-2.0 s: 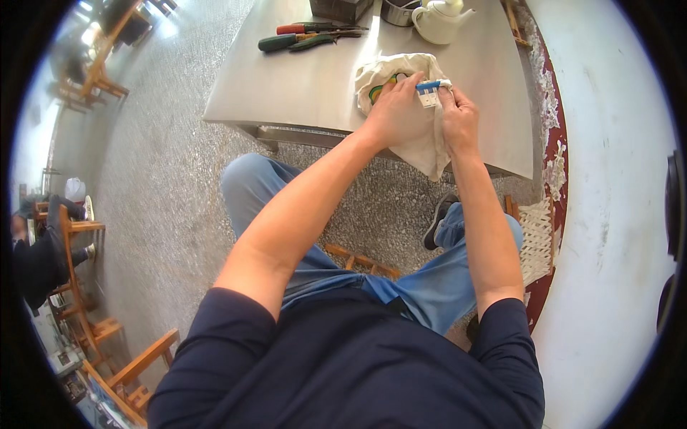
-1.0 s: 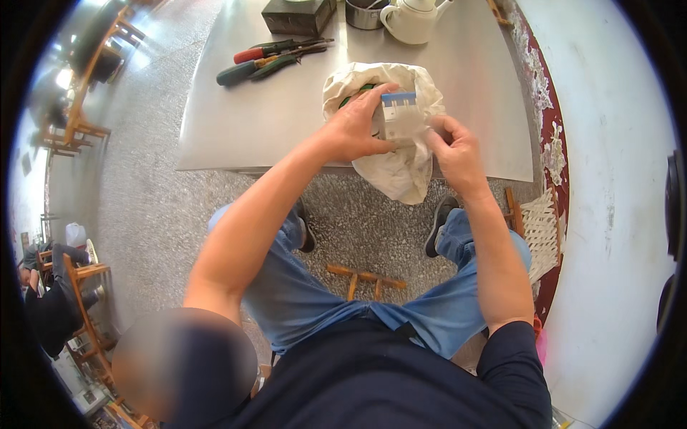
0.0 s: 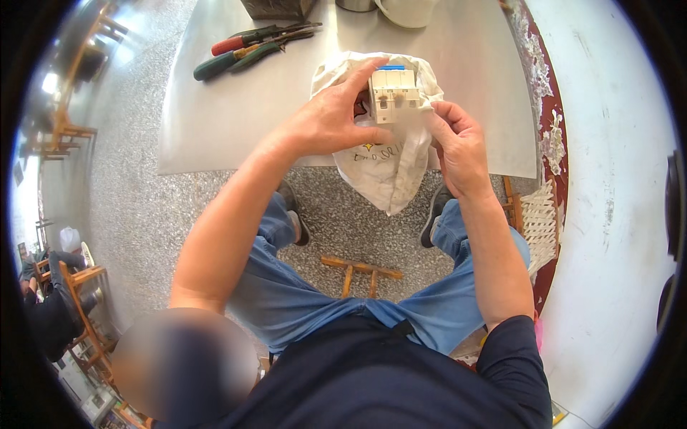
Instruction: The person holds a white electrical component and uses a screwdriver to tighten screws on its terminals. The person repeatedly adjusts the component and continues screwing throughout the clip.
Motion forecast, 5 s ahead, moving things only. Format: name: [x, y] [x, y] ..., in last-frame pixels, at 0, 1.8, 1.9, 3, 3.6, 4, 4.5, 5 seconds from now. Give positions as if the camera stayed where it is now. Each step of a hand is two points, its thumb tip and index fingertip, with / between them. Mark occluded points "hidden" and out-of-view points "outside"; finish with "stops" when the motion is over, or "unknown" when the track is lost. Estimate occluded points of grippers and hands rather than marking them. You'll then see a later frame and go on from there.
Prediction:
white circuit breaker with blue switch: [394, 97] [401, 103] [401, 103] [401, 96] [395, 106] [395, 112] [404, 116] hidden
screwdriver with dark teal and orange handle: [240, 54] [240, 54] [240, 54] [240, 54] [240, 54] [240, 54] [240, 54] [217, 66]
left hand: [387, 131]/[384, 63] [392, 139]/[389, 75] [393, 138]/[388, 74] [397, 132]/[382, 72] [391, 141]/[385, 79] [386, 150]/[388, 84] [392, 149]/[395, 84] [409, 145]/[416, 106]
right hand: [427, 110]/[419, 106] [442, 110]/[435, 112] [442, 110]/[435, 112] [414, 108]/[424, 113] [454, 114]/[459, 113] [468, 108]/[470, 103] [401, 51]/[397, 41] [225, 59]/[224, 55]

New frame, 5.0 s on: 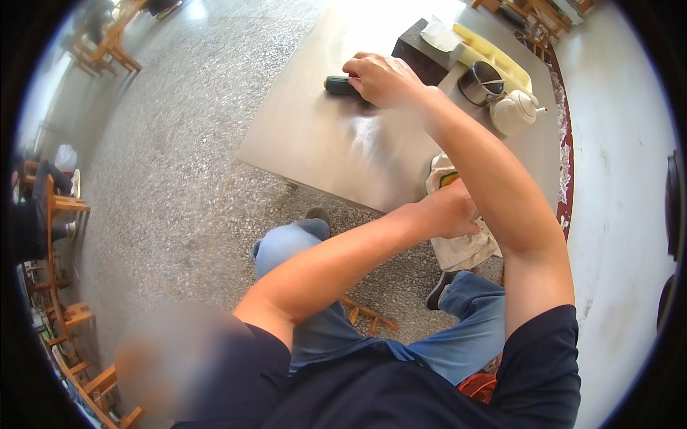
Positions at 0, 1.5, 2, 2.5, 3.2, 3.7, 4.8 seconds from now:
white circuit breaker with blue switch: hidden [498, 211] [490, 212] [473, 218] [474, 217] [474, 217] [480, 208]
screwdriver with dark teal and orange handle: [348, 86] [384, 49] [569, 171] [556, 231] [547, 235] [546, 234] [551, 204]
left hand: [483, 229]/[498, 203] [472, 233]/[494, 185] [470, 234]/[492, 179] [453, 233]/[481, 192] [453, 234]/[483, 191] [454, 232]/[485, 189] [455, 223]/[491, 178]
right hand: [354, 83]/[352, 77] [366, 48]/[370, 39] [611, 159]/[624, 133] [588, 230]/[617, 200] [564, 246]/[603, 203] [563, 246]/[601, 203] [579, 187]/[601, 156]

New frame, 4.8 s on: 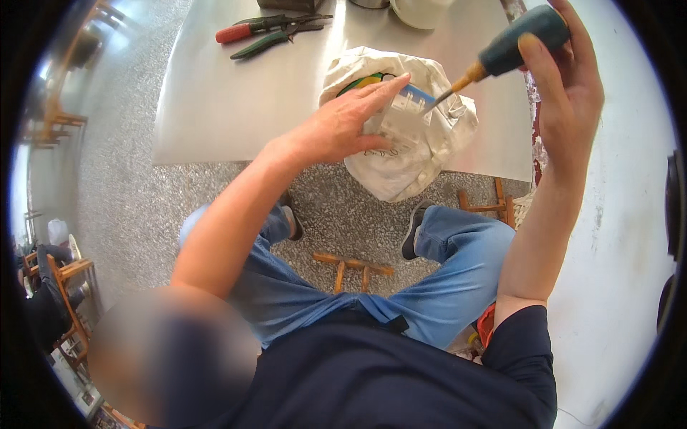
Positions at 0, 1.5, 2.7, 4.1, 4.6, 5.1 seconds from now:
white circuit breaker with blue switch: [406, 116] [413, 99] [415, 108] [403, 103] stops
screwdriver with dark teal and orange handle: [478, 72] [513, 95] [522, 117] [514, 106] stops
left hand: [383, 143]/[405, 75] [404, 124]/[405, 72] [408, 130]/[408, 81] [395, 131]/[394, 80] stops
right hand: [521, 40]/outside [561, 100]/[551, 77] [561, 112]/[555, 96] [557, 108]/[563, 78] [555, 109]/[560, 83] [559, 101]/[559, 80]

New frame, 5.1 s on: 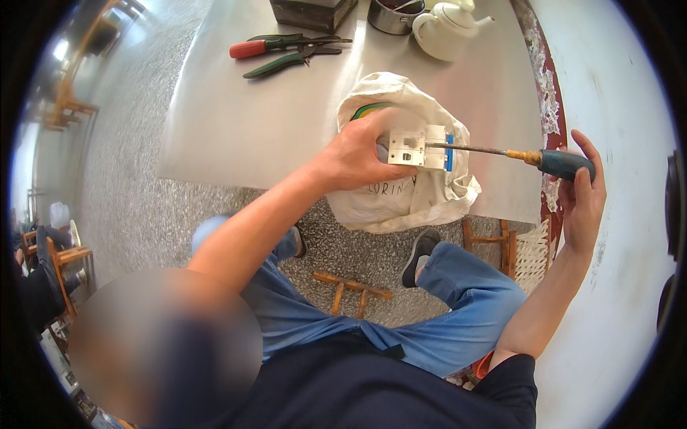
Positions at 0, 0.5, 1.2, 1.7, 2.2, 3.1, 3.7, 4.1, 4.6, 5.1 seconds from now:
white circuit breaker with blue switch: [419, 148] [423, 145] [427, 145] [430, 145] [432, 145] [429, 145] [431, 142] [424, 138] [419, 137] [398, 152]
screwdriver with dark teal and orange handle: [524, 157] [527, 158] [527, 156] [527, 157] [529, 157] [526, 155] [524, 151] [513, 144] [511, 151] [493, 160]
left hand: [407, 174]/[412, 121] [412, 175]/[417, 120] [416, 173]/[423, 120] [422, 169]/[429, 120] [423, 170]/[431, 119] [422, 171]/[429, 121] [423, 169]/[428, 119] [414, 165]/[421, 114] [409, 166]/[414, 112] [388, 172]/[401, 123]
right hand: [576, 157]/[578, 132] [571, 159]/[577, 133] [570, 156]/[568, 133] [573, 152]/[563, 132] [566, 151]/[558, 135] [571, 156]/[560, 134] [568, 156]/[563, 128] [555, 156]/[553, 133] [554, 162]/[548, 143] [535, 165]/[529, 146]

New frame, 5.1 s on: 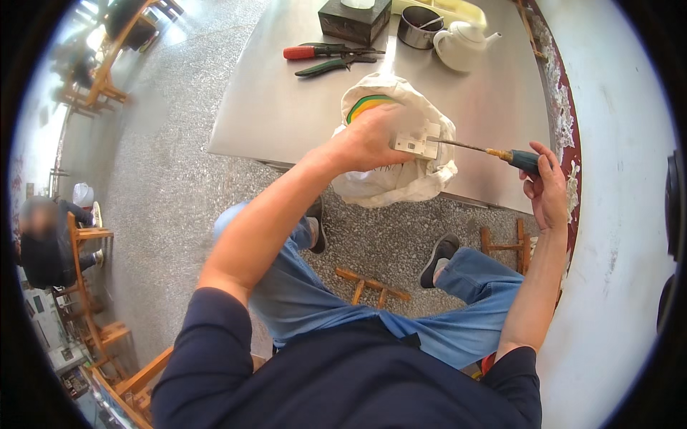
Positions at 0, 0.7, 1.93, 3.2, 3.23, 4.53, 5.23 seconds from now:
left hand: [409, 157]/[420, 117] [409, 155]/[421, 115] [409, 154]/[421, 116] [415, 157]/[424, 116] [415, 157]/[425, 116] [411, 154]/[418, 91] [411, 155]/[420, 91]

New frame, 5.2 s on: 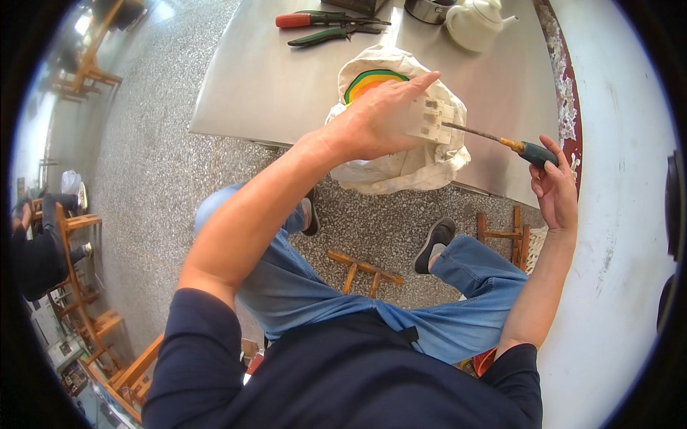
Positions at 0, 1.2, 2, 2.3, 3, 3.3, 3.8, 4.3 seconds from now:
left hand: [421, 139]/[436, 69] [415, 141]/[435, 72] [413, 140]/[426, 90] stops
right hand: [552, 151]/[540, 137] [560, 150]/[541, 155] [565, 153]/[543, 153] [569, 153]/[550, 147] [566, 149]/[548, 175] [561, 156]/[545, 156] [560, 156]/[545, 166] [563, 151]/[545, 149]

